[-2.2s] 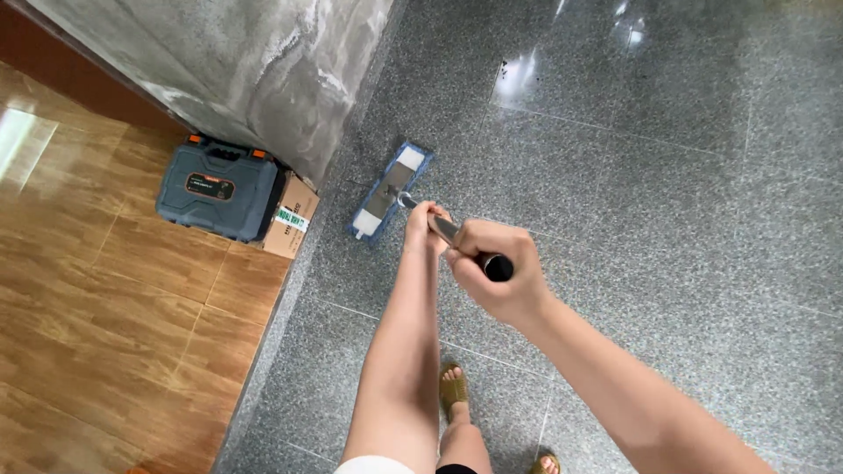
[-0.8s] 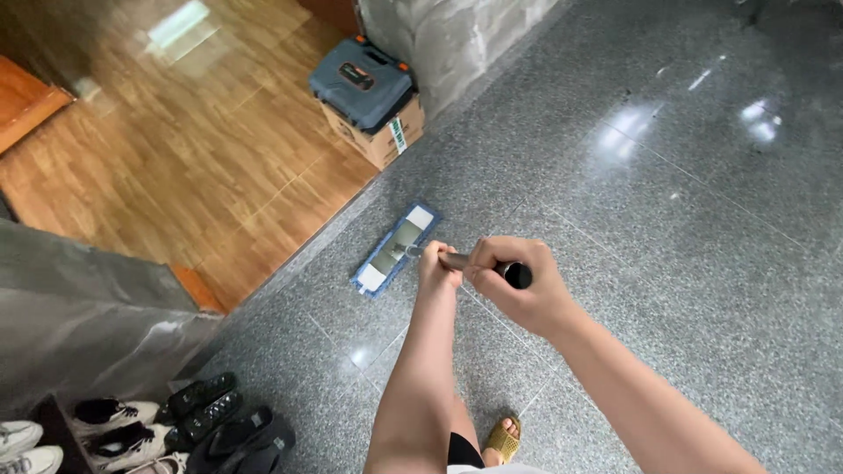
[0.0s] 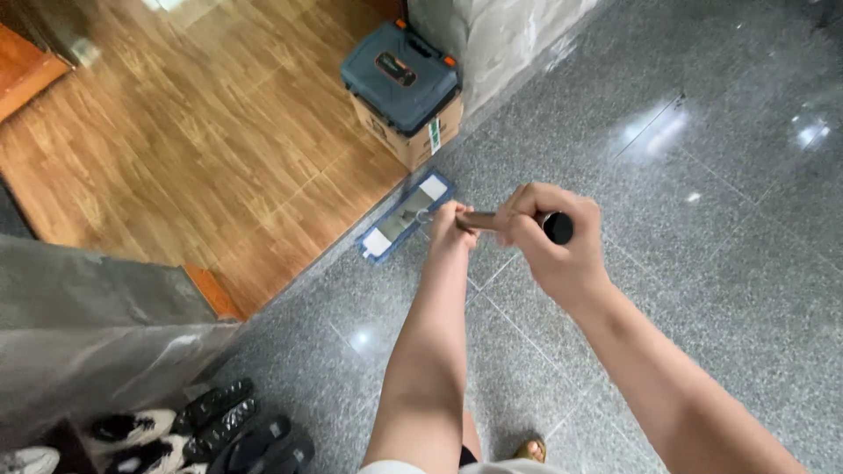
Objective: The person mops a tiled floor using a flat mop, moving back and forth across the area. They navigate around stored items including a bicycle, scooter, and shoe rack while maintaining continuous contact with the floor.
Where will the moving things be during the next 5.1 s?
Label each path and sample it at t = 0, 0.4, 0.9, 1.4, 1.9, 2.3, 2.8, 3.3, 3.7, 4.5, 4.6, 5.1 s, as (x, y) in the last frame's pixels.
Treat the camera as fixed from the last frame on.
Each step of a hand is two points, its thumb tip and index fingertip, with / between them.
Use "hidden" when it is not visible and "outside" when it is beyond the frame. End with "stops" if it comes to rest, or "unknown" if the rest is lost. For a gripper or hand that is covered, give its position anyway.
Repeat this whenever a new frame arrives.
blue flat mop with metal handle: (411, 216) (417, 232) (449, 337) (436, 317) (387, 221) (372, 201) (328, 214) (204, 302) (101, 399) (186, 355) (211, 332) (308, 261)
left hand: (466, 207)/(461, 209) (463, 227)/(458, 231) (500, 281)/(497, 284) (488, 266)/(486, 270) (447, 205)/(445, 213) (421, 191)/(432, 196) (412, 212)/(410, 204) (299, 282)/(296, 280) (234, 326)/(232, 330) (307, 286)/(293, 299) (322, 272)/(313, 286) (394, 225)/(386, 228)
right hand: (503, 211)/(510, 243) (510, 279)/(520, 303) (631, 370)/(642, 408) (597, 329)/(602, 361) (475, 196)/(481, 221) (411, 153)/(424, 177) (277, 189)/(318, 206) (45, 340)/(94, 341) outside (103, 341)/(125, 345) (148, 317)/(168, 325) (279, 276)/(304, 283)

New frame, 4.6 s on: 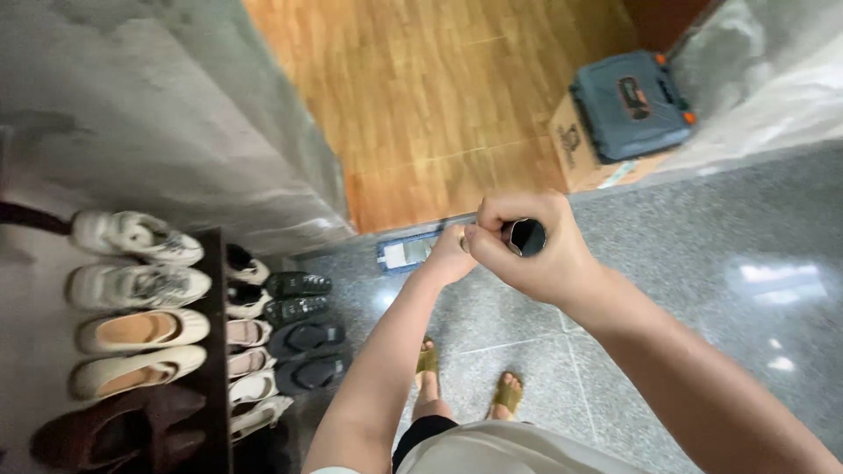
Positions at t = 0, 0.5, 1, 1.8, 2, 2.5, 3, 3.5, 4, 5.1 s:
blue flat mop with metal handle: (418, 249) (525, 242) (391, 303) (349, 366) (412, 418) outside outside (581, 448) (549, 351) outside
left hand: (488, 246)/(474, 253) (577, 249)/(566, 247) (452, 289)/(447, 275) (438, 358)/(441, 325) (472, 407)/(492, 383) outside outside outside (547, 380)/(547, 374) outside
right hand: (475, 233)/(501, 253) (582, 264)/(613, 288) (378, 359)/(407, 382) (426, 473)/outside outside outside outside outside outside outside

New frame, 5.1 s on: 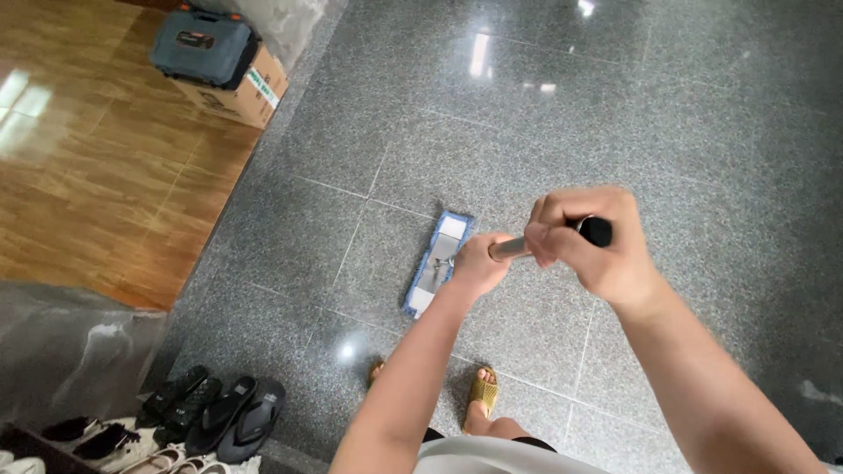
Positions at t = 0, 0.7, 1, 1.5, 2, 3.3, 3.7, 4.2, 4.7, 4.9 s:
blue flat mop with metal handle: (439, 263) (236, 293) (138, 331) (108, 325) (186, 357) outside (45, 447) (172, 403) (326, 313) (341, 304)
left hand: (511, 251)/(520, 243) (331, 314)/(334, 301) (266, 325)/(272, 311) (239, 308)/(231, 291) (304, 306)/(295, 296) (254, 348)/(245, 342) (190, 374)/(185, 355) (291, 335)/(259, 310) (405, 275)/(391, 257) (430, 266)/(420, 256)
right hand: (529, 235)/(551, 267) (124, 364)/(168, 363) (28, 387)/(72, 385) (21, 386)/(57, 383) (97, 409)/(135, 400) outside outside (90, 446)/(137, 446) (278, 360)/(323, 355) (301, 362)/(351, 358)

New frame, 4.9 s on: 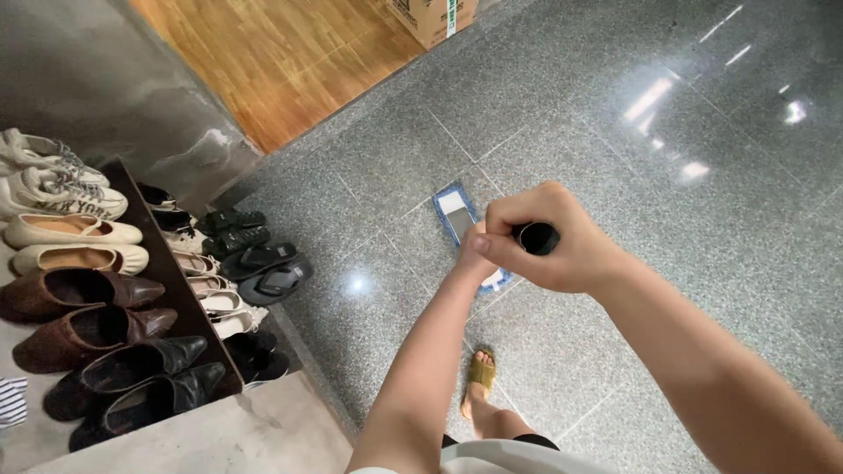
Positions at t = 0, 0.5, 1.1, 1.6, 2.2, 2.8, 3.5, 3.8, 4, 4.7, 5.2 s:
blue flat mop with metal handle: (461, 225) (347, 331) (253, 448) (318, 409) (480, 319) (396, 363) (290, 403) (367, 380) (479, 365) outside (683, 293)
left hand: (523, 244)/(518, 231) (429, 297)/(444, 291) (352, 365)/(362, 378) (401, 350)/(413, 330) (531, 309)/(540, 295) (474, 331)/(479, 328) (374, 350)/(385, 358) (439, 335)/(453, 337) (534, 336)/(545, 322) outside (730, 359)/(725, 365)
right hand: (475, 238)/(512, 258) (356, 368)/(407, 376) outside (387, 419)/(429, 441) (549, 390)/(592, 418) (493, 431)/(539, 441) (347, 410)/(388, 420) (497, 371)/(525, 401) (711, 403)/(735, 447) outside outside

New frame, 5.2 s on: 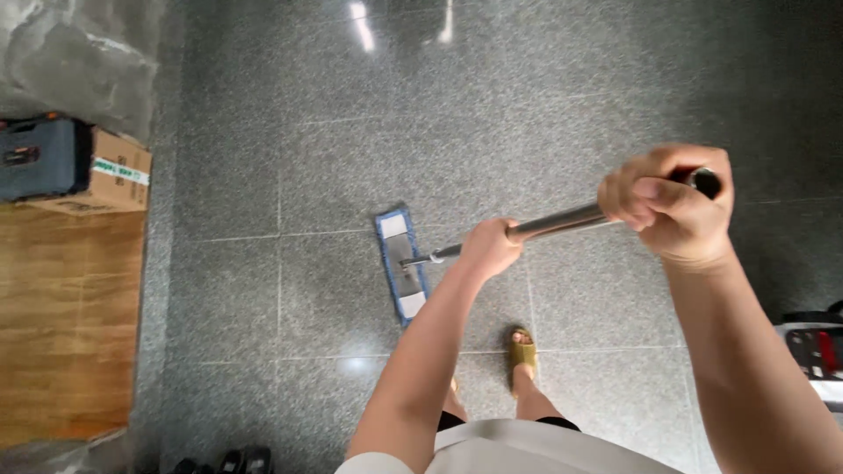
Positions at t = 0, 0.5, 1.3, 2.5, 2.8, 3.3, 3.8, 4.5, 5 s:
blue flat mop with metal handle: (407, 263) (257, 336) (309, 320) (497, 371) (509, 431) (485, 335) (423, 182) (513, 352) outside
left hand: (513, 242)/(517, 246) (363, 300)/(375, 293) (406, 271)/(410, 265) (548, 290)/(544, 289) (518, 315)/(516, 296) (493, 267)/(488, 244) (454, 196)/(452, 181) (487, 259)/(485, 269) (506, 315)/(520, 343)
right hand: (638, 186)/(652, 209) (379, 282)/(402, 297) (407, 297)/(446, 316) (654, 273)/(694, 290) (616, 373)/(668, 395) (553, 287)/(609, 314) (485, 239)/(518, 238) (486, 310)/(535, 325) (537, 443)/(600, 466)

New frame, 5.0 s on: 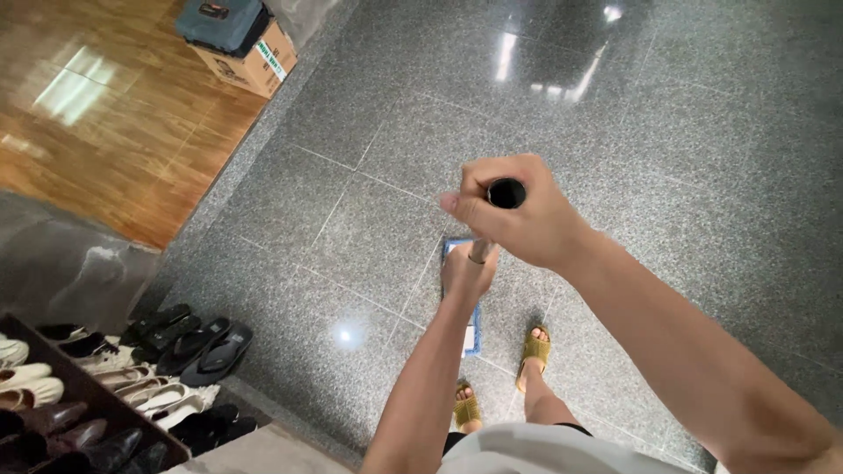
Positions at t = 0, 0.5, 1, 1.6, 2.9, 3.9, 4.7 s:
blue flat mop with metal handle: (469, 332) (465, 158) (491, 78) (518, 56) outside outside outside
left hand: (489, 240)/(490, 266) (495, 185)/(500, 194) (517, 118)/(511, 133) (565, 105)/(572, 90) (780, 43)/(774, 46) outside outside
right hand: (447, 196)/(479, 226) (490, 133)/(521, 145) (532, 52)/(557, 62) outside outside outside outside

